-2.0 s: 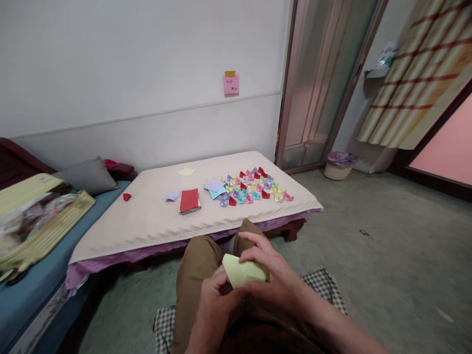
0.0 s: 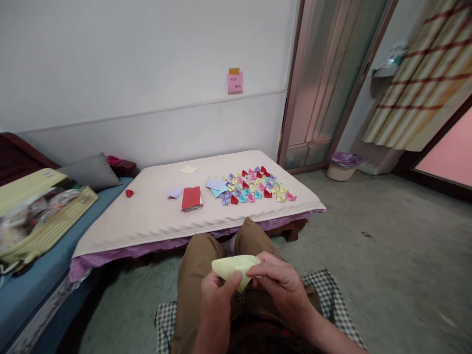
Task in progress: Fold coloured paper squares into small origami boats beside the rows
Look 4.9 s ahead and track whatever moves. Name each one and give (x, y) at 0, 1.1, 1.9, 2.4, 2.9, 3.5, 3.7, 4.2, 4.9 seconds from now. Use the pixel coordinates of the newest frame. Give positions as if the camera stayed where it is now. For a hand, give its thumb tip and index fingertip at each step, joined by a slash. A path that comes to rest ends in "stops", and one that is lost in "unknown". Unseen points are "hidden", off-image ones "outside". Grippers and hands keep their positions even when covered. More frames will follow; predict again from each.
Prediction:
pale yellow folded paper: (237, 267) (245, 273) (248, 280) (252, 277) stops
left hand: (242, 269)/(241, 263) (249, 278)/(244, 267) (238, 281)/(233, 275) (233, 274)/(239, 282) (237, 278)/(243, 283) (246, 275)/(233, 259) (245, 270)/(242, 274) (244, 271)/(247, 266) (247, 274)/(249, 267)
right hand: (255, 274)/(245, 278) (247, 273)/(253, 278) (252, 275)/(257, 279) (255, 271)/(258, 276) (255, 272)/(259, 276) (251, 271)/(253, 280) (252, 271)/(255, 280) stops

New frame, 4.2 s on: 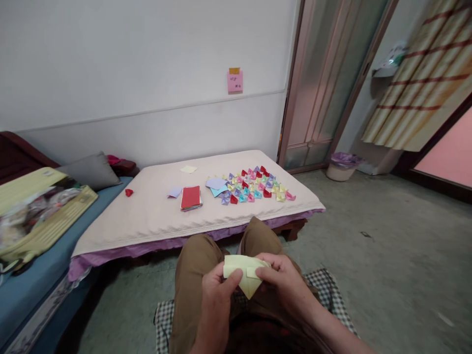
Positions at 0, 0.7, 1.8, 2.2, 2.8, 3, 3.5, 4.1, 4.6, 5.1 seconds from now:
pale yellow folded paper: (246, 272) (248, 273) (252, 289) (252, 287) (248, 276) (246, 276) (244, 277) (245, 278) (246, 283) (245, 291)
left hand: (243, 269)/(246, 265) (245, 273)/(248, 266) (245, 287)/(248, 290) (245, 273)/(241, 273) (234, 266)/(236, 266) (232, 266)/(232, 260) (233, 262)/(230, 261) (239, 266)/(239, 270) (237, 267)/(239, 271) (235, 260)/(230, 253)
right hand: (255, 271)/(251, 275) (251, 274)/(255, 276) (252, 287)/(254, 289) (248, 282)/(247, 285) (245, 271)/(255, 284) (245, 272)/(257, 287) (245, 271)/(252, 284) (244, 269)/(247, 282) (241, 275)/(251, 286) (243, 287)/(240, 289)

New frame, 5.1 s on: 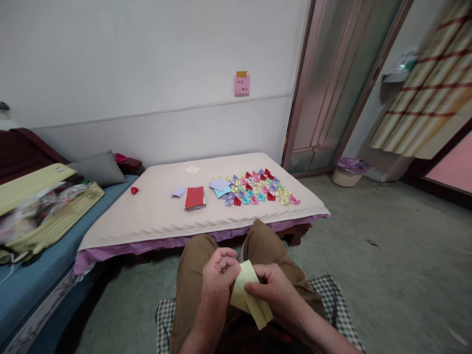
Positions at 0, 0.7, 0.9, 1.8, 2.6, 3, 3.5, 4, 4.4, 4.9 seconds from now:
pale yellow folded paper: (249, 292) (256, 292) (256, 288) (239, 266) (240, 268) (240, 268) (242, 267) (240, 267) (240, 267) (241, 273)
left hand: (240, 261)/(234, 254) (249, 275)/(241, 287) (248, 276)/(243, 286) (241, 267)/(247, 259) (244, 270)/(249, 264) (246, 271)/(248, 262) (246, 270)/(247, 254) (243, 268)/(243, 253) (244, 269)/(246, 265) (241, 273)/(248, 266)
right hand: (247, 289)/(244, 291) (250, 286)/(249, 288) (251, 281)/(255, 284) (262, 264)/(254, 250) (258, 278)/(253, 273) (256, 272)/(250, 268) (254, 270)/(252, 247) (264, 257)/(256, 252) (254, 262)/(256, 278) (259, 267)/(254, 248)

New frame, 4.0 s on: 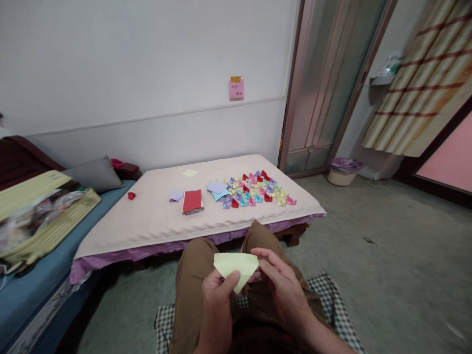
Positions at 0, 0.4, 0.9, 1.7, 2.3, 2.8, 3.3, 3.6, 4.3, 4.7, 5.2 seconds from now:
pale yellow folded paper: (237, 268) (236, 269) (238, 274) (250, 281) (242, 272) (239, 274) (242, 279) stops
left hand: (240, 270)/(240, 254) (240, 270)/(243, 266) (237, 275)/(245, 267) (248, 295)/(244, 271) (244, 271)/(245, 261) (242, 272)/(243, 265) (236, 269)/(235, 266) (232, 272)/(232, 268) (232, 281)/(233, 288) (238, 284)/(234, 273) (229, 265)/(231, 263)
right hand: (260, 257)/(253, 253) (250, 263)/(253, 278) (255, 267)/(250, 249) (257, 281)/(252, 287) (250, 274)/(250, 273) (247, 271)/(246, 270) (249, 274)/(246, 275) (251, 273)/(247, 272) (265, 294)/(260, 295) (246, 278)/(246, 286) (249, 273)/(253, 288)

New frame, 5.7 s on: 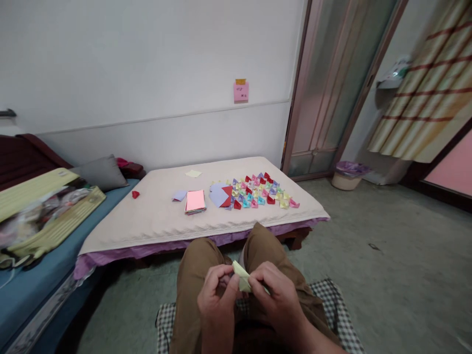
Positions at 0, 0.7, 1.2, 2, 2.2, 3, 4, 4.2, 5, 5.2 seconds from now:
pale yellow folded paper: (242, 276) (238, 275) (241, 283) (244, 291) (246, 291) (250, 292) (244, 285) (247, 279) (246, 284) (242, 285)
left hand: (236, 275)/(234, 270) (235, 271)/(235, 280) (238, 273)/(234, 279) (229, 261)/(225, 256) (246, 277)/(238, 279) (250, 286)/(250, 289) (243, 277)/(244, 286) (243, 281)/(247, 288) (245, 287)/(252, 282) (246, 283)/(250, 288)
right hand: (252, 275)/(255, 291) (249, 280)/(251, 295) (249, 276)/(251, 291) (247, 279)/(253, 291) (247, 278)/(253, 290) (249, 282)/(254, 292) (254, 279)/(255, 286) (256, 286)/(251, 270) (251, 283)/(248, 288) (252, 279)/(252, 292)

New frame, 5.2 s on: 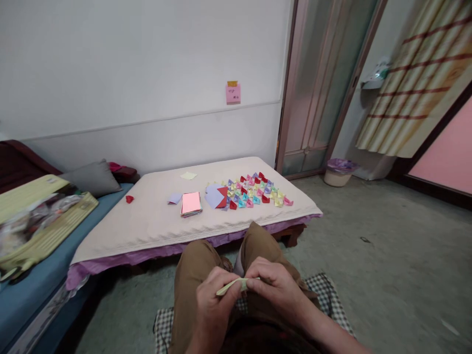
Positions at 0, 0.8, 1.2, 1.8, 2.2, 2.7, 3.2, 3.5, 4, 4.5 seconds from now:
pale yellow folded paper: (237, 284) (234, 287) (235, 288) (235, 287) (227, 274) (232, 278) (238, 284) (230, 273) (231, 275) (236, 280)
left hand: (241, 282)/(245, 286) (237, 274)/(235, 280) (237, 276)/(235, 279) (238, 275)/(236, 280) (226, 268)/(228, 274) (237, 276)/(242, 281) (244, 284)/(250, 286) (232, 272)/(234, 278) (233, 269)/(233, 274) (238, 272)/(238, 278)
right hand: (246, 277)/(247, 290) (253, 284)/(246, 285) (251, 290)/(244, 281) (249, 287)/(244, 277) (246, 274)/(241, 271) (246, 273)/(243, 275) (246, 267)/(250, 280) (251, 265)/(254, 265) (248, 269)/(255, 268) (246, 272)/(249, 263)

